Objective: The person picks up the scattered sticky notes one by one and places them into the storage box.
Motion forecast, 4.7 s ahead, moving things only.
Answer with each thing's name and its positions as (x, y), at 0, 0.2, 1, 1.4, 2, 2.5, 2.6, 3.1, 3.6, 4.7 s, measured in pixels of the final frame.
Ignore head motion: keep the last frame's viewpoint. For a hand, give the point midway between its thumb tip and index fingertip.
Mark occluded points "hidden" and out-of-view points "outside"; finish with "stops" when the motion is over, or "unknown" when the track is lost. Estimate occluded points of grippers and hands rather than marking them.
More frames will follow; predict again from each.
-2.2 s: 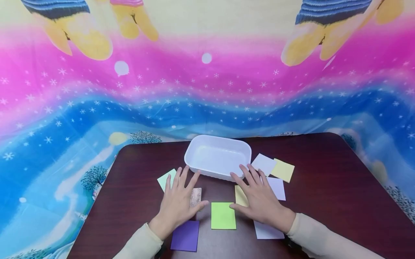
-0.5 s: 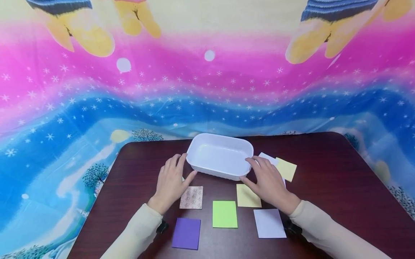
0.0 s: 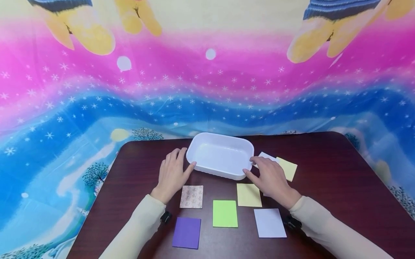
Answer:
left hand: (192, 156) (190, 154) (191, 151) (190, 149) (190, 152) (188, 155) (188, 156) (186, 159) (186, 162) (185, 165)
right hand: (250, 167) (251, 168) (254, 163) (255, 163) (255, 163) (255, 163) (255, 163) (254, 162) (254, 160) (253, 158)

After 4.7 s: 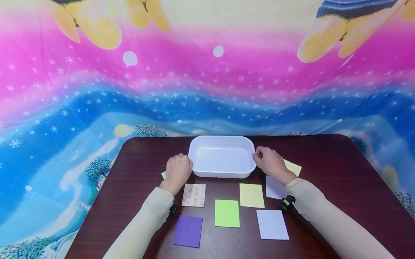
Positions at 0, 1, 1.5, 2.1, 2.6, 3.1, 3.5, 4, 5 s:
left hand: (188, 164) (191, 162) (192, 158) (200, 158) (205, 161) (210, 165) (212, 168) (217, 172) (226, 176)
right hand: (257, 158) (256, 157) (259, 152) (252, 158) (247, 163) (244, 169) (243, 173) (242, 177) (249, 175)

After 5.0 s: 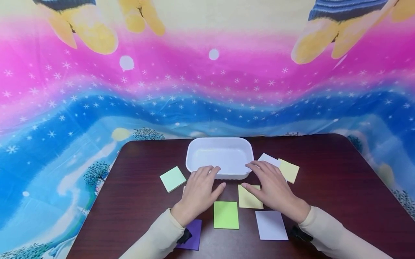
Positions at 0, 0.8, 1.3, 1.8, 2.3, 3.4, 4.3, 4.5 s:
left hand: (224, 177) (233, 182) (237, 184) (242, 185) (247, 190) (253, 195) stops
right hand: (247, 176) (254, 172) (261, 169) (265, 167) (267, 167) (268, 168) stops

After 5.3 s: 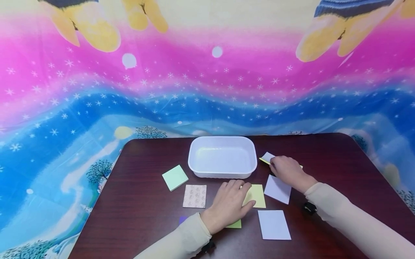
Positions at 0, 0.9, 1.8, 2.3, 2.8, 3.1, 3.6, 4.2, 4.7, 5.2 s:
white sticky note pad with yellow underside: (270, 160) (272, 157) (269, 156) (266, 155) (263, 155) (260, 155) (254, 156) (250, 156) (248, 156) (245, 156)
left hand: (254, 194) (257, 189) (262, 186) (261, 183) (257, 179) (254, 177) (248, 173) (243, 170) (240, 168) (236, 166)
right hand: (275, 167) (281, 158) (278, 155) (275, 154) (272, 154) (269, 155) (263, 156) (260, 156) (258, 155) (252, 156)

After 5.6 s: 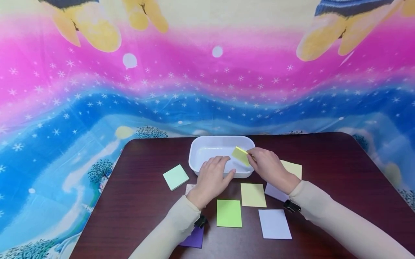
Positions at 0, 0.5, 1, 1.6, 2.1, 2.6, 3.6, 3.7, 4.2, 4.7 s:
white sticky note pad with yellow underside: (243, 157) (240, 157) (238, 156) (236, 158) (235, 162) stops
right hand: (249, 157) (246, 158) (245, 158) (242, 161) (239, 165) (237, 166) (234, 163) (234, 162) (234, 163) (233, 166)

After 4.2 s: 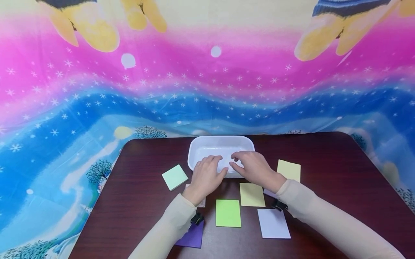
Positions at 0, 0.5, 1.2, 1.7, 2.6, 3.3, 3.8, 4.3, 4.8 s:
left hand: (226, 163) (227, 165) (226, 169) (224, 172) (217, 174) (212, 172) (204, 170) (197, 170) (190, 171)
right hand: (233, 162) (232, 166) (231, 171) (229, 176) (221, 183) (218, 182) (215, 184) (212, 185) (210, 186)

